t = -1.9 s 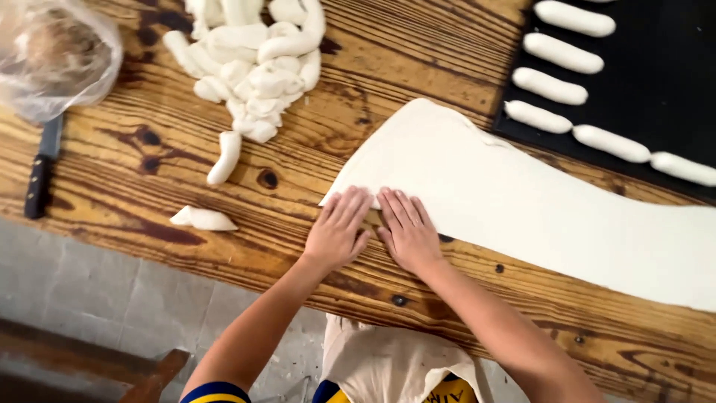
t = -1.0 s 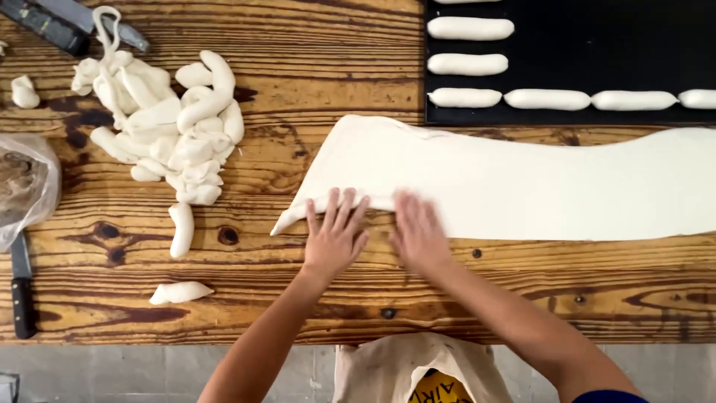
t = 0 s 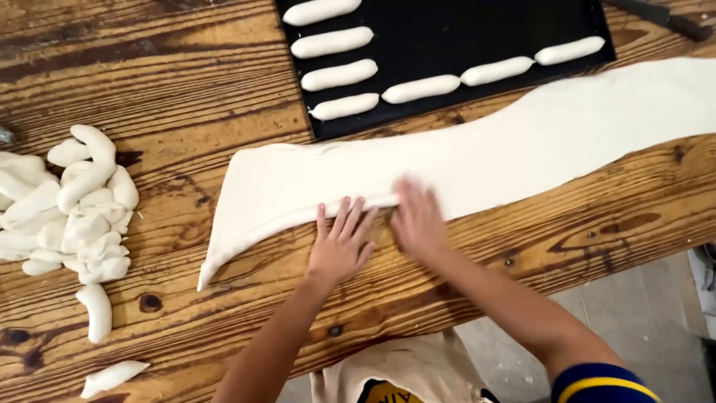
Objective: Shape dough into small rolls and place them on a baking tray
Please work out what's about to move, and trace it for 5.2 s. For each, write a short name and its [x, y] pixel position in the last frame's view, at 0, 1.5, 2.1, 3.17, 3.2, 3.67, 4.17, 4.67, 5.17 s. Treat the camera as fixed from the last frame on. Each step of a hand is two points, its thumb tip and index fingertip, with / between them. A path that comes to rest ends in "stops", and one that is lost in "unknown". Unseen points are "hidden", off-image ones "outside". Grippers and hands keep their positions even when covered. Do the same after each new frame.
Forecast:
long flat dough sheet: [475, 162] [467, 143] [435, 159] [464, 138] [466, 138] [449, 142] [423, 152] [466, 153] [482, 149]
left hand: [374, 244]/[377, 209] [487, 215]/[492, 180] [513, 199]/[511, 165] [594, 171]/[576, 138] [598, 170]/[578, 137] [586, 165]/[581, 137] [603, 160]/[600, 128] [649, 139]/[642, 104] [691, 134]/[688, 104]
right hand: [391, 217]/[396, 185] [496, 194]/[497, 164] [548, 131]/[567, 99] [596, 115]/[609, 83] [604, 105]/[620, 72] unknown

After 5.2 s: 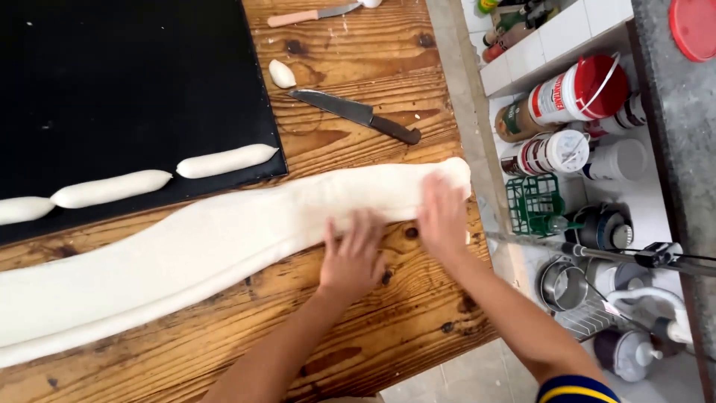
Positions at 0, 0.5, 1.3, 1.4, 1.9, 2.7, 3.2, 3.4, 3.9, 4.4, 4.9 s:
long flat dough sheet: [179, 257] [186, 264] [162, 263] [153, 254] [188, 225] [142, 210] [153, 235] stops
large knife with brown handle: [358, 114] [358, 114] [358, 114] [358, 114] [355, 107] outside outside outside outside outside [180, 294]
left hand: [385, 258]/[387, 221] [411, 252]/[411, 214] [328, 254]/[318, 215] [308, 274]/[303, 238] outside outside outside outside outside outside outside
right hand: [416, 212]/[423, 185] [421, 229]/[428, 201] [409, 201]/[403, 177] [412, 208]/[408, 187] [387, 129]/[380, 102] outside outside outside outside [37, 327]/outside [235, 261]/[194, 278]

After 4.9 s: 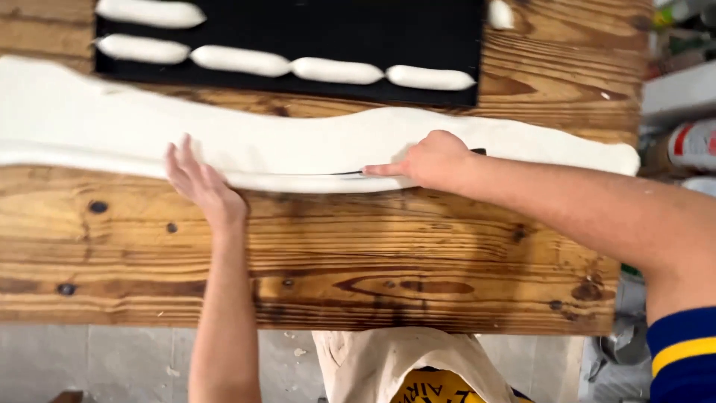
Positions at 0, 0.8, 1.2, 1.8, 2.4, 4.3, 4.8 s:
long rolled dough rope: hidden [379, 186] [379, 186] [379, 186] [369, 200] [244, 131] [244, 131]
large knife with brown handle: [369, 172] [632, 193] [704, 231] [628, 200] [566, 273] hidden hidden
thin twisted dough scrap: hidden hidden hidden hidden [647, 214] [299, 219] [51, 246]
left hand: [200, 165]/[184, 137] [521, 246]/[524, 213] [555, 250]/[565, 216] [559, 233]/[573, 197] [616, 216]/[599, 180] outside outside
right hand: [410, 165]/[367, 169] [689, 209]/[628, 193] outside/[688, 231] [603, 248]/[622, 208] [562, 302]/[563, 269] [292, 214]/[292, 195] outside

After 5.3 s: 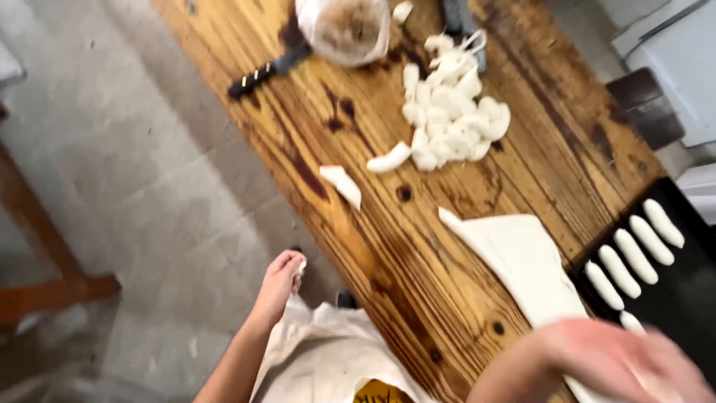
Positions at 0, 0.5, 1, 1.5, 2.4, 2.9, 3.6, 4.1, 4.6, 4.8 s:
long rolled dough rope: [526, 302] [526, 302] [526, 302] [526, 302] [526, 302] [526, 302] [526, 302] [526, 302] [559, 383] [567, 395]
short tapered dough scrap: [342, 185] [342, 185] [340, 177] [355, 153] hidden hidden hidden [366, 158] stops
thin twisted dough scrap: [493, 317] [378, 213] [365, 200] [399, 187] hidden hidden hidden [395, 177] stops
left hand: [298, 257]/[303, 262] [331, 174]/[363, 201] [358, 216]/[366, 189] [408, 191]/[418, 168] [525, 350]/[539, 315] outside outside/[586, 398] [504, 304]/[511, 278] [482, 253]/[489, 225] [468, 240]/[484, 221]
right hand: [610, 347]/[605, 327] [351, 215]/[347, 231] [375, 215]/[368, 207] [386, 354]/[395, 338] outside outside outside unknown

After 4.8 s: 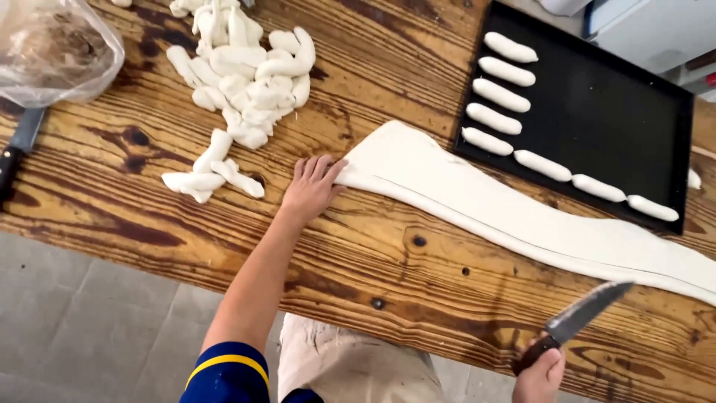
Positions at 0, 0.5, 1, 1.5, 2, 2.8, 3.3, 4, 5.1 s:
long rolled dough rope: [515, 244] [515, 242] [512, 238] [521, 245] [528, 245] [548, 251] [520, 247] [495, 243] [498, 251]
large knife with brown handle: [571, 321] [451, 272] [352, 197] [450, 287] [469, 268] [475, 184] [462, 176] stops
left hand: [344, 186]/[343, 161] [327, 180]/[312, 168] [327, 174]/[311, 167] [306, 156]/[308, 139] [373, 213]/[377, 181] [364, 199]/[369, 174] [372, 189]/[373, 170] [370, 206]/[369, 166] [342, 257]/[329, 229]
right hand: [558, 350]/[545, 334] [437, 290]/[438, 290] [346, 218]/[347, 227] [452, 309]/[463, 291] [463, 290]/[478, 274] [498, 198]/[506, 177] [438, 216]/[443, 202] [414, 233]/[421, 206] [497, 257]/[504, 239]

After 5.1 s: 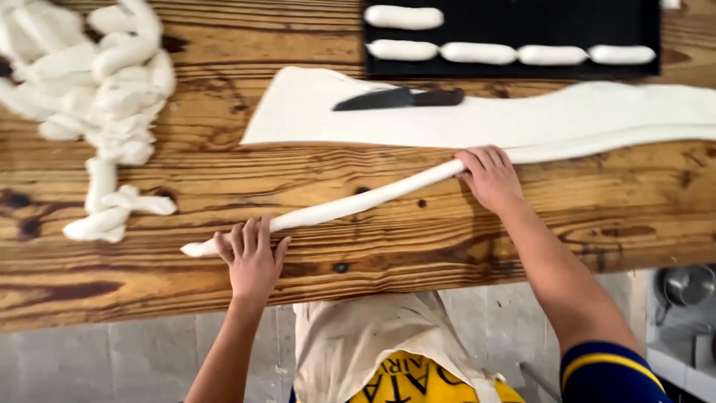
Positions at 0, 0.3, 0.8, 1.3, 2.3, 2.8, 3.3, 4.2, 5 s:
long rolled dough rope: [459, 168] [472, 170] [489, 205] [483, 202] [548, 195] [562, 192] [558, 192] [600, 169] [560, 201]
left hand: [290, 240]/[266, 217] [381, 208]/[365, 192] [462, 218]/[454, 196] [517, 217]/[510, 189] [615, 185]/[603, 171] [629, 185]/[622, 169] [636, 186]/[636, 170] [706, 213]/[694, 173] [622, 219]/[622, 192]
right hand: [457, 176]/[458, 156] [462, 179]/[460, 163] [501, 209]/[498, 195] [539, 209]/[537, 192] [641, 163]/[641, 144] [688, 184]/[683, 165] outside [697, 203]/[695, 176] outside

